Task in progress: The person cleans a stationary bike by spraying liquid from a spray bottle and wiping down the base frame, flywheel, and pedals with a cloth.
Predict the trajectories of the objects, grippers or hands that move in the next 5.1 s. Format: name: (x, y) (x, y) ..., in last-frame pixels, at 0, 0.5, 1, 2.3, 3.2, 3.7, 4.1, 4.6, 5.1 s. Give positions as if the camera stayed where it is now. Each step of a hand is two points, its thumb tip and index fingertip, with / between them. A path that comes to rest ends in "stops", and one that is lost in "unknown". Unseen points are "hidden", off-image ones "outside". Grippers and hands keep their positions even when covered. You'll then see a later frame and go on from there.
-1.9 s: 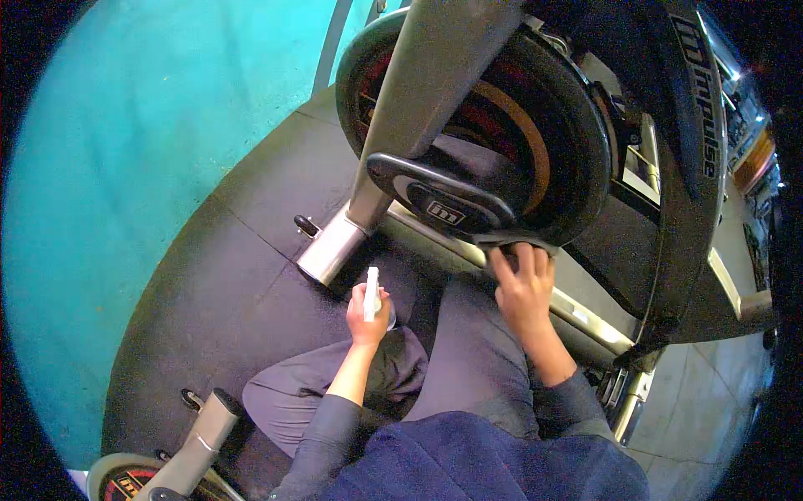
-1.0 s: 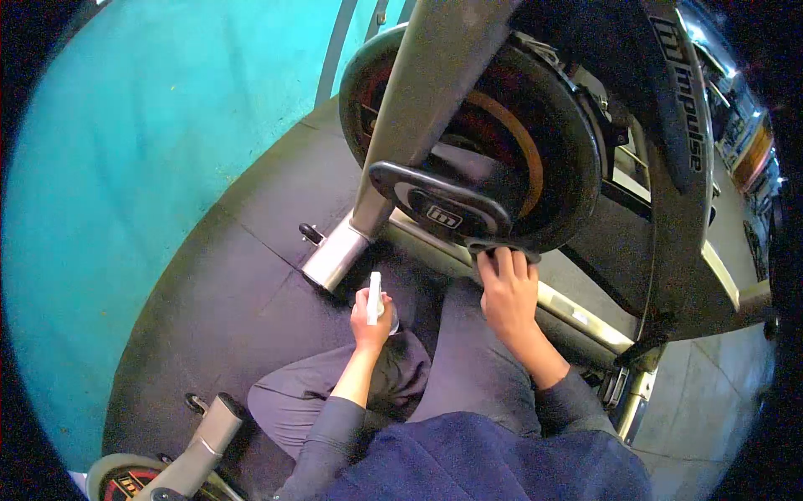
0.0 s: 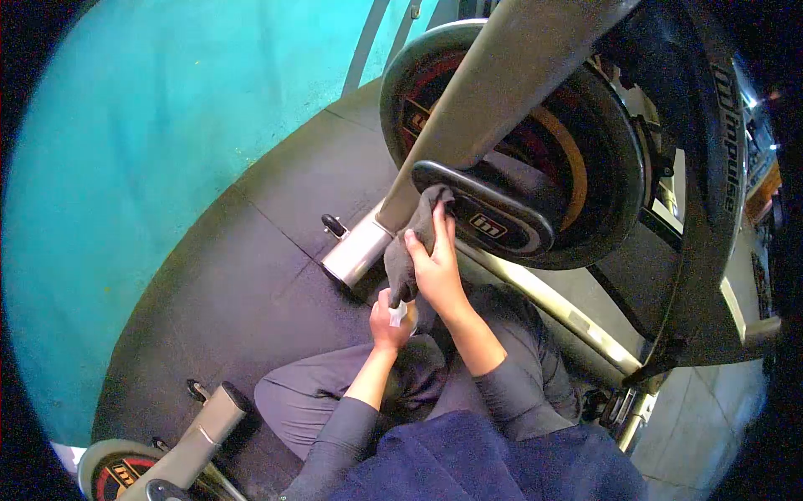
clear spray bottle with white trigger: (399, 317) (399, 313) (400, 312) (405, 309) (521, 281) (488, 298) (460, 309) (462, 315) (456, 311)
dark gray cloth: (413, 240) (417, 240) (410, 248) (516, 334) (580, 318) (636, 295) (608, 192) (573, 128) (585, 139)
left hand: (412, 301)/(397, 292) (411, 300)/(398, 292) (411, 301)/(401, 293) (414, 301)/(394, 278) (536, 275)/(538, 240) (501, 297)/(502, 272) (468, 311)/(467, 298) (469, 313)/(469, 297) (463, 310)/(463, 295)
right hand: (404, 234)/(433, 196) (409, 238)/(440, 203) (418, 237)/(439, 216) (549, 312)/(524, 274) (610, 304)/(595, 290) (642, 303)/(656, 281) (575, 212)/(572, 176) (543, 161)/(526, 118) (559, 175)/(540, 133)

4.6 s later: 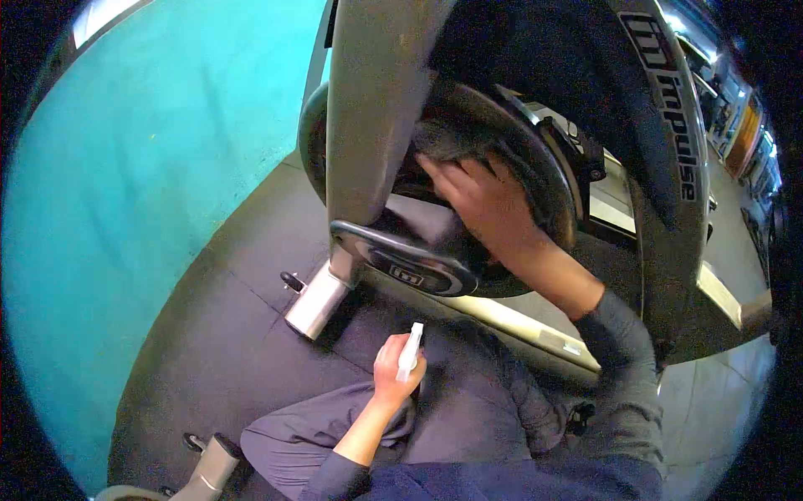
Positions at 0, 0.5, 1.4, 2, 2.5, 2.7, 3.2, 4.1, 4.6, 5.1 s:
clear spray bottle with white trigger: (410, 357) (404, 354) (417, 359) (419, 359) (421, 365) (422, 360) (424, 372) (415, 368) (413, 359) (418, 367)
dark gray cloth: (477, 150) (493, 159) (479, 154) (496, 164) (527, 189) (518, 177) (478, 148) (499, 174) (471, 157) (525, 202)
left hand: (418, 354)/(414, 339) (412, 351)/(408, 337) (424, 358)/(418, 340) (425, 359)/(420, 340) (428, 364)/(422, 345) (428, 360)/(422, 340) (430, 370)/(424, 350) (421, 366)/(416, 348) (420, 358)/(413, 340) (423, 364)/(417, 346)
right hand: (450, 195)/(418, 155) (472, 205)/(439, 166) (447, 199)/(418, 164) (467, 206)/(440, 171) (500, 222)/(472, 187) (488, 213)/(461, 176) (458, 190)/(436, 156) (482, 220)/(452, 184) (459, 197)/(424, 164) (513, 241)/(480, 199)

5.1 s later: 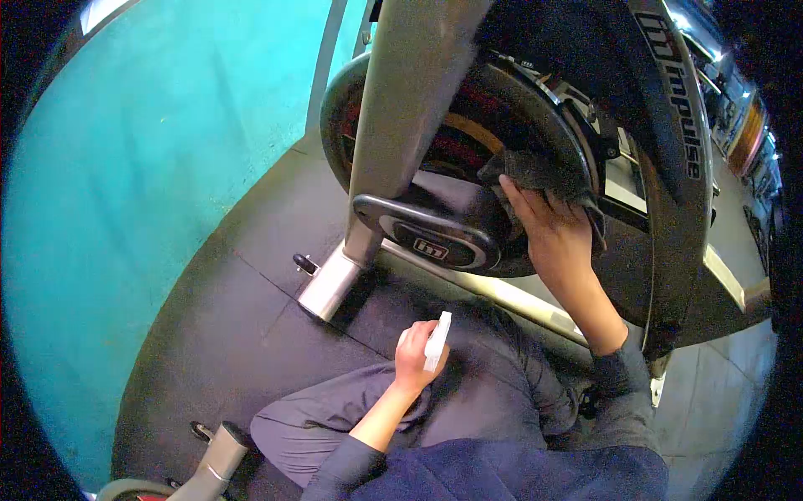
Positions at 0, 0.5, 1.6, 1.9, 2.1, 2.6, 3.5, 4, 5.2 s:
dark gray cloth: (546, 179) (491, 128) (528, 147) (490, 124) (514, 141) (496, 130) (525, 295) (553, 294) (539, 172)
right hand: (534, 217)/(504, 175) (472, 171)/(447, 138) (506, 187)/(480, 150) (472, 168)/(445, 136) (497, 183)/(466, 147) (492, 176)/(464, 148) (565, 273)/(545, 264) (594, 278)/(572, 248) (524, 189)/(506, 151)

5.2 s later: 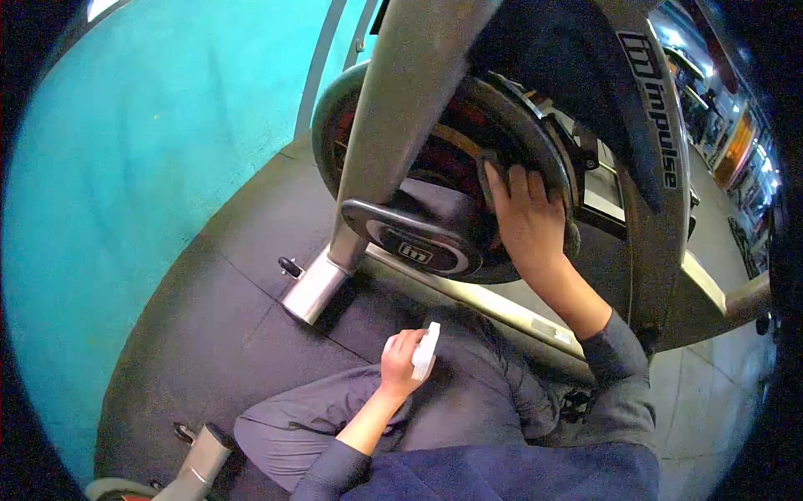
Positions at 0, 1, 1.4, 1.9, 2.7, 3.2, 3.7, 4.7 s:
dark gray cloth: (521, 182) (465, 144) (516, 181) (464, 142) (464, 131) (506, 133) (540, 164) (543, 198)
right hand: (506, 198)/(491, 162) (450, 166)/(448, 148) (499, 193)/(492, 167) (450, 164)/(449, 153) (446, 150)/(443, 134) (481, 162)/(487, 141) (520, 186)/(520, 153) (535, 225)/(533, 183)

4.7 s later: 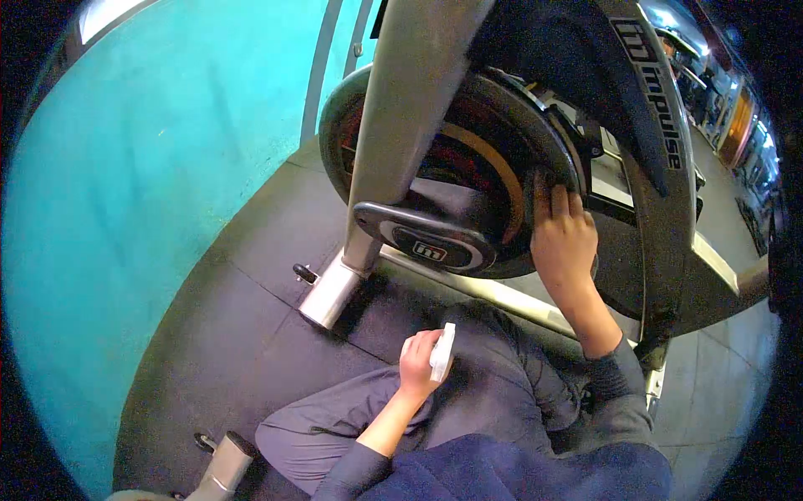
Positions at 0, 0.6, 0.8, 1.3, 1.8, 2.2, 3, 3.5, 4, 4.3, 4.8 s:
dark gray cloth: (552, 189) (474, 142) (517, 173) (477, 155) (537, 322) (522, 308) (469, 298) (472, 299) (512, 292) (562, 252) (566, 243)
black bike flywheel with orange ring: (454, 173) (454, 173) (454, 173) (454, 173) (454, 173) (454, 173) (454, 173) (456, 179) (468, 177) (490, 173) (484, 170)
right hand: (545, 217)/(541, 174) (463, 167)/(459, 155) (503, 190)/(491, 166) (464, 175)/(461, 162) (538, 335)/(531, 300) (520, 320)/(529, 274) (480, 271)/(479, 267) (484, 272)/(492, 263) (511, 271)/(537, 260) (536, 244)/(583, 222) (547, 219)/(575, 218)

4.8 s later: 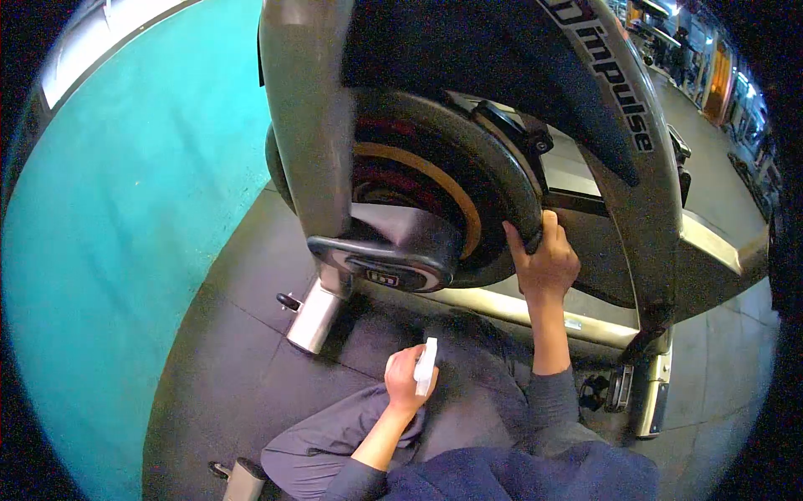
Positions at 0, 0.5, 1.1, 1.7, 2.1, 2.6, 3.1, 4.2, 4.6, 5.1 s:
clear spray bottle with white trigger: (427, 369) (424, 366) (424, 364) (413, 365) (417, 343) (418, 328) (408, 352) (407, 356) (414, 361) (411, 364)
dark gray cloth: (531, 247) (525, 260) (493, 297) (461, 339) (453, 353) (459, 352) (541, 253) (439, 164) (493, 205) (470, 193)
left hand: (431, 364)/(422, 347) (430, 362)/(422, 344) (428, 360)/(420, 343) (420, 361)/(414, 343) (425, 340)/(426, 310) (429, 319)/(427, 293) (414, 353)/(408, 336) (413, 355)/(408, 338) (420, 359)/(413, 341) (418, 362)/(409, 345)
right hand: (506, 224)/(540, 217) (507, 235)/(535, 230) (492, 260)/(522, 257) (450, 343)/(469, 320) (438, 359)/(448, 334) (443, 356)/(451, 332) (524, 269)/(577, 216) (430, 194)/(406, 155) (475, 222)/(458, 186) (457, 213)/(438, 176)

